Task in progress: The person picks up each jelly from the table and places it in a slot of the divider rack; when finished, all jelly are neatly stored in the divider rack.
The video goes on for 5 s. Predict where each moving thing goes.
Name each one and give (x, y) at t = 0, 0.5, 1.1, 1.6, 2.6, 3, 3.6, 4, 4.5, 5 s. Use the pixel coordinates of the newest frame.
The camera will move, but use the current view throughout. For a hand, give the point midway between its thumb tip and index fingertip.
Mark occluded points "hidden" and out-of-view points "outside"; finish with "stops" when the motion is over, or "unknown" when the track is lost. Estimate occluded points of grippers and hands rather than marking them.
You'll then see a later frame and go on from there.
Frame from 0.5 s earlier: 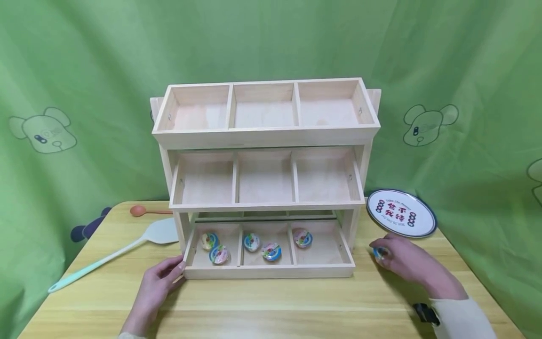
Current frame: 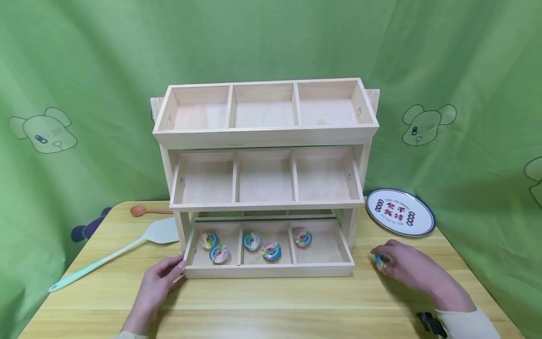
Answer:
small jelly cup with blue and pink lid: (382, 262) (377, 263) (369, 266) (360, 267) (330, 249) (325, 248) stops
right hand: (386, 260) (384, 260) (377, 263) (366, 264) (337, 249) (332, 247) (330, 247) (330, 248) (336, 245) (360, 253)

